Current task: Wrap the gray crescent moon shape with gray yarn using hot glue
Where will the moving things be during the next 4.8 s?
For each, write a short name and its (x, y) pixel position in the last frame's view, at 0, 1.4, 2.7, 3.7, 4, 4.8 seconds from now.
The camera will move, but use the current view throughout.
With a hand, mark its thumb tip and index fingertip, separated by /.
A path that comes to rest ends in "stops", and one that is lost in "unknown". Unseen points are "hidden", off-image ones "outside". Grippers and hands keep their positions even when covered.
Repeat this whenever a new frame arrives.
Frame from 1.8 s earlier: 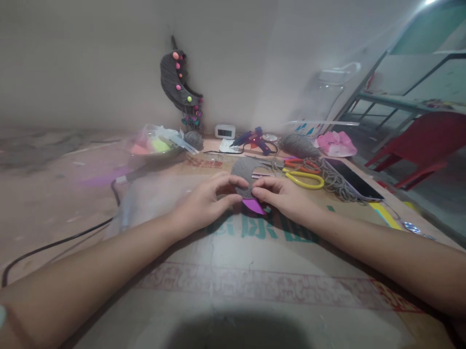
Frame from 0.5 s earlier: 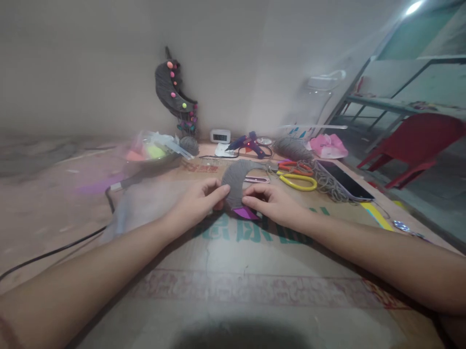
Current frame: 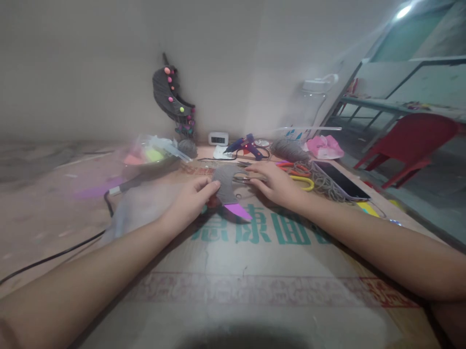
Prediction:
small pink thread snips: (244, 178) (235, 198) (247, 183) (242, 182) stops
left hand: (221, 183)/(213, 198) (220, 185)/(222, 187) (220, 186)/(220, 188) (223, 187)/(221, 194) (228, 188)/(224, 196) (228, 187)/(225, 195)
right hand: (250, 181)/(245, 173) (252, 199)/(234, 189) (256, 187)/(241, 170) (241, 199)/(232, 194) (233, 210)/(235, 210) (247, 182)/(243, 186)

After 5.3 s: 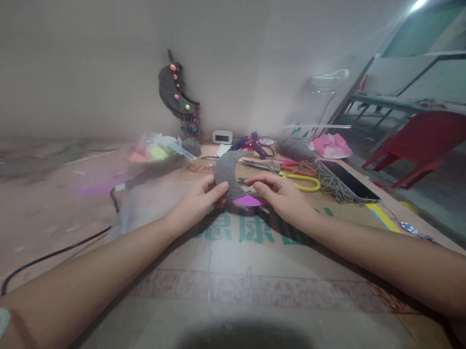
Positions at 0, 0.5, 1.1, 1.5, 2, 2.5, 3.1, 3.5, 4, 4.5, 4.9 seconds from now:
gray yarn-wrapped crescent with purple tip: (226, 176) (229, 181) (235, 185) (228, 182) (228, 182) (227, 181) (229, 182) (230, 183) (229, 183) (227, 183) (227, 180)
small pink thread snips: (245, 180) (245, 180) (247, 180) (248, 179) (255, 170) (246, 195) (244, 197) stops
left hand: (230, 184)/(227, 192) (233, 188)/(229, 197) (238, 193)/(232, 203) (226, 181)/(222, 195) (229, 182)/(223, 195) (229, 182)/(224, 194) (230, 184)/(227, 193) (230, 184)/(228, 194) (230, 185)/(227, 194) (229, 182)/(225, 193) (228, 181)/(223, 193)
right hand: (252, 183)/(245, 186) (244, 198)/(248, 206) (240, 200)/(247, 209) (253, 181)/(249, 176) (262, 172)/(258, 172) (253, 198)/(239, 189) stops

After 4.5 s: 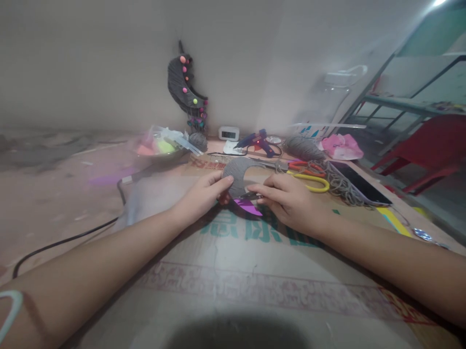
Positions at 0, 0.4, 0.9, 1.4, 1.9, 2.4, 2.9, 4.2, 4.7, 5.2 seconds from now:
gray yarn-wrapped crescent with purple tip: (234, 179) (235, 176) (235, 177) (236, 177) (236, 178) (234, 177) (235, 177) (237, 179) (236, 190) (233, 192)
small pink thread snips: (253, 197) (250, 196) (250, 196) (250, 197) (251, 194) (250, 198) (250, 196) (252, 191) (254, 193) (270, 166)
left hand: (236, 179)/(232, 190) (235, 178)/(230, 189) (236, 178)/(232, 189) (236, 179)/(232, 189) (237, 180)/(232, 191) (235, 178)/(231, 190) (236, 178)/(231, 190) (238, 181)/(228, 194) (243, 189)/(240, 193) (219, 167)/(220, 182)
right hand: (261, 196)/(248, 190) (261, 195)/(248, 190) (260, 196)/(247, 190) (260, 196)/(247, 191) (259, 196)/(248, 183) (261, 196)/(249, 190) (260, 196)/(246, 191) (259, 193)/(249, 183) (257, 195)/(248, 182) (275, 173)/(270, 171)

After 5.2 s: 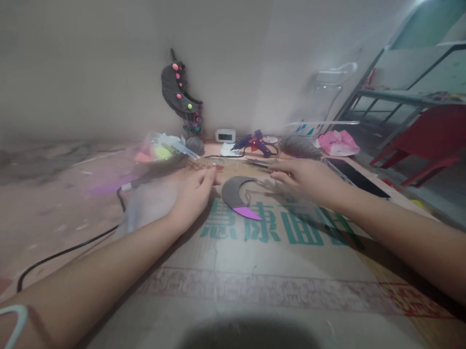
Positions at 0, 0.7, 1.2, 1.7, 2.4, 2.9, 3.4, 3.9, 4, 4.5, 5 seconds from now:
gray yarn-wrapped crescent with purple tip: (232, 194) (235, 193) (220, 177) (226, 180) (235, 190) (216, 177) (216, 173) (214, 170) (213, 171) (216, 173) (214, 176)
small pink thread snips: (267, 167) (269, 181) (271, 183) hidden hidden (241, 173) stops
strand of gray yarn: (248, 197) (249, 194) (262, 165) (270, 165) (255, 173) (240, 181) (251, 170) (265, 199) (265, 199) (243, 190) (241, 193)
left hand: (216, 170)/(218, 184) (234, 191)/(232, 169) (219, 173)/(219, 166) (226, 175)/(224, 181) (243, 200)/(225, 185) (231, 179)/(230, 190) (231, 177)/(227, 193) (225, 170)/(222, 196) (226, 171)/(223, 197) (230, 178)/(231, 191) (233, 183)/(231, 195)
right hand: (272, 173)/(267, 172) (250, 214)/(257, 208) (285, 190)/(286, 183) (295, 170)/(295, 172) (244, 172)/(237, 175) (231, 187)/(240, 188) (258, 163)/(263, 174) (264, 149)/(266, 140) (263, 143)/(267, 140) (241, 190)/(244, 196) (238, 194)/(244, 199)

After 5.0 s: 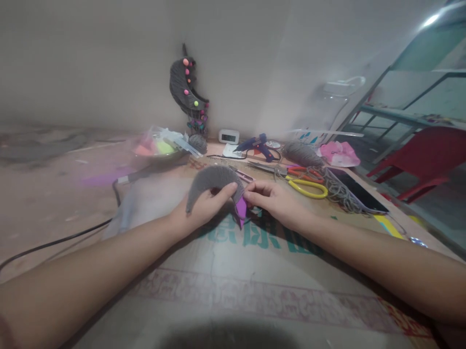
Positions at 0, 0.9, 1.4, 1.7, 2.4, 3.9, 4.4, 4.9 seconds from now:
strand of gray yarn: (244, 196) (246, 189) (246, 198) (246, 190) (246, 197) (249, 199) (249, 196) (265, 203)
left hand: (235, 184)/(232, 197) (235, 183)/(225, 200) (238, 189)/(232, 201) (236, 184)/(227, 201) (236, 189)/(231, 200) (237, 182)/(240, 185) (234, 180)/(235, 191) (231, 175)/(219, 192)
right hand: (241, 196)/(246, 202) (243, 186)/(248, 201) (243, 195)/(246, 202) (244, 187)/(248, 199) (244, 198)/(248, 205) (246, 198)/(248, 191) (244, 192)/(244, 191) (276, 153)/(278, 142)

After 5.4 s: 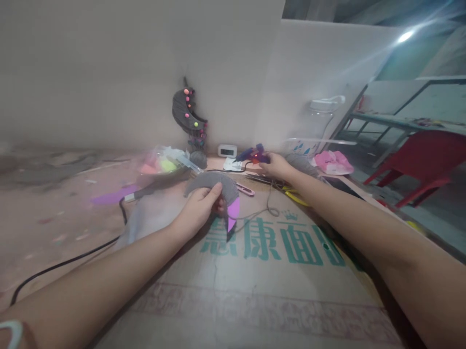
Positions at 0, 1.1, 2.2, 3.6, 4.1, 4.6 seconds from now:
dark blue hot glue gun: (255, 155) (267, 211) hidden (268, 209) (269, 206) hidden
right hand: (259, 165)/(259, 158) (261, 219)/(267, 217) unknown

